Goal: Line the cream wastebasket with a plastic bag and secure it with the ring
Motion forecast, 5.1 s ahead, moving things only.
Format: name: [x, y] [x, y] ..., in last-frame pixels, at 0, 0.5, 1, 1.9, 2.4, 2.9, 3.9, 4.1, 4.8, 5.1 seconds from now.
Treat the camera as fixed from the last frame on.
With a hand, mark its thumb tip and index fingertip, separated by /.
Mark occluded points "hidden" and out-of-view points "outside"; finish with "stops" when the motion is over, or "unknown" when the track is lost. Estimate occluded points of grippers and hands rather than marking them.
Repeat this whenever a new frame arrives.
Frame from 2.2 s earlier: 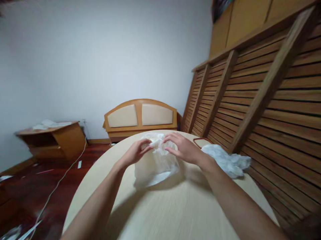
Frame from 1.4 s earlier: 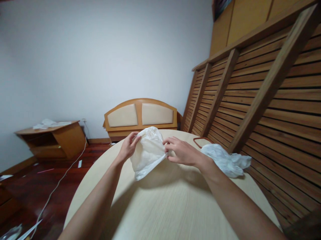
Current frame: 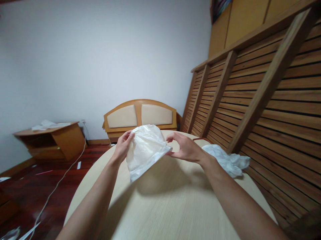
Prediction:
white plastic bag: [147, 149] [150, 146] [157, 158] [171, 163] [170, 169] [171, 172] [168, 170] [168, 170] [170, 173] [171, 176]
cream wastebasket: [158, 161] [158, 161] [158, 161] [167, 164] [167, 167] [167, 169] stops
left hand: [135, 133]/[136, 132] [135, 132]/[135, 131] [153, 146]/[154, 145] [163, 176]/[167, 176] [163, 186]/[170, 185] [163, 187]/[171, 187] [166, 189]/[167, 186] stops
right hand: [166, 153]/[167, 143] [177, 142]/[172, 134] [181, 145]/[177, 143] [170, 146]/[164, 133] [170, 151]/[167, 149] [173, 154]/[166, 155] [166, 175]/[169, 175] [169, 182]/[171, 182] [165, 185]/[163, 184] [167, 174]/[163, 173]

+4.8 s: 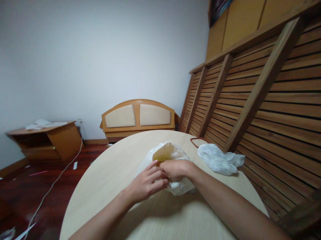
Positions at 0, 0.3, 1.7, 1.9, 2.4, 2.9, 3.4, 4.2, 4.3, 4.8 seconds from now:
cream wastebasket: [166, 168] [167, 168] [168, 167] [169, 166] [169, 166] [171, 165] [171, 162] [166, 163] stops
left hand: [166, 185]/[167, 183] [165, 183]/[166, 181] [165, 181]/[166, 180] [164, 179]/[165, 178] [160, 174]/[163, 164] [170, 164]/[171, 141] [168, 161]/[168, 148] [157, 146]/[158, 141] [163, 144]/[161, 137] [163, 143]/[164, 137]
right hand: [164, 182]/[163, 181] [166, 172]/[163, 170] [172, 146]/[168, 146] [174, 146]/[172, 144] [177, 146]/[176, 147] [178, 146]/[176, 147] [178, 146]/[176, 142] [178, 146]/[174, 139] [175, 147]/[173, 140] [171, 142]/[175, 147]

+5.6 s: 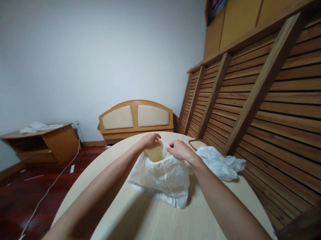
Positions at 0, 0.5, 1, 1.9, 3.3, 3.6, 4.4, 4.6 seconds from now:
left hand: [160, 143]/[160, 139] [158, 154]/[159, 145] [153, 163]/[147, 145] [156, 168]/[144, 149] [144, 189]/[150, 191] [147, 196]/[152, 195] [151, 179]/[138, 159] [151, 173]/[135, 154]
right hand: [168, 149]/[169, 153] [164, 146]/[166, 149] [156, 148]/[157, 139] [169, 153]/[167, 140] [177, 163]/[183, 162] [173, 164]/[178, 162] [174, 185]/[167, 166] [171, 174]/[173, 145]

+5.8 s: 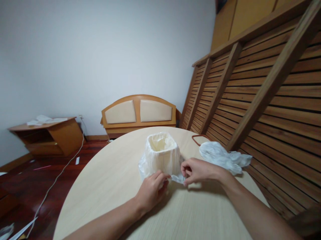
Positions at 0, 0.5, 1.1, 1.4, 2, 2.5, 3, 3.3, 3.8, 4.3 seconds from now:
white plastic bag: [162, 160] [162, 159] [161, 161] [162, 162] [163, 163] [166, 167] [165, 166] [165, 167] stops
left hand: [165, 183]/[170, 180] [163, 178]/[166, 175] [165, 191]/[171, 191] [166, 193]/[171, 193] [174, 204]/[177, 201] [158, 160]/[151, 141] [163, 153]/[153, 133] [154, 136]/[153, 130] [164, 139]/[160, 136] [156, 147]/[156, 140]
right hand: [185, 187]/[186, 178] [180, 182]/[180, 183] [188, 174]/[188, 175] [186, 176]/[191, 178] [183, 183]/[187, 177] [176, 153]/[175, 138] [172, 133]/[162, 134] [171, 128]/[167, 128] [167, 142]/[159, 137] [167, 143]/[159, 139]

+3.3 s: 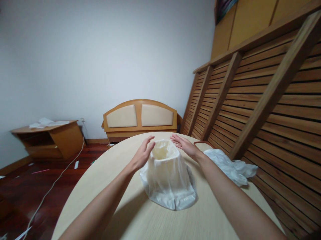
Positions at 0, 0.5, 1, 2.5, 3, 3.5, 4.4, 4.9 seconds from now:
cream wastebasket: [166, 167] [165, 168] [164, 169] [165, 169] [166, 171] [166, 171] [165, 171] [166, 176]
left hand: [156, 144]/[155, 137] [166, 146]/[161, 143] [157, 154]/[158, 146] [164, 152]/[163, 138] [162, 146]/[162, 141] [159, 146]/[160, 141] [152, 148]/[153, 149] [159, 153]/[161, 154]
right hand: [173, 135]/[169, 135] [169, 149]/[161, 144] [169, 151]/[160, 146] [174, 151]/[162, 138] [173, 152]/[168, 146] [171, 154]/[167, 141] [171, 148]/[171, 141] [166, 165]/[164, 167]

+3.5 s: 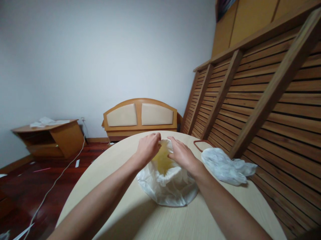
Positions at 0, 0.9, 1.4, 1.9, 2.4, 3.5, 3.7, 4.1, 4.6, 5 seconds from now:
white plastic bag: [167, 176] [166, 176] [166, 181] [167, 183] [165, 182] [154, 175] [155, 180] [158, 190] stops
cream wastebasket: [166, 169] [164, 169] [166, 175] [166, 177] [165, 175] [155, 168] [156, 172] [157, 180] [158, 178] [157, 177]
brown plastic ring: [203, 145] [203, 145] [203, 145] [203, 145] [203, 145] [203, 145] [203, 145] [202, 145] [199, 146] [190, 149]
left hand: [159, 145]/[159, 140] [152, 147]/[153, 148] [159, 152]/[160, 152] [160, 153]/[163, 154] [157, 150]/[159, 151] [147, 144]/[147, 145] [148, 146]/[147, 148] [152, 151]/[149, 154] [153, 153]/[149, 153] [154, 146]/[152, 148]
right hand: [170, 153]/[167, 140] [171, 147]/[171, 140] [166, 164]/[163, 165] unknown

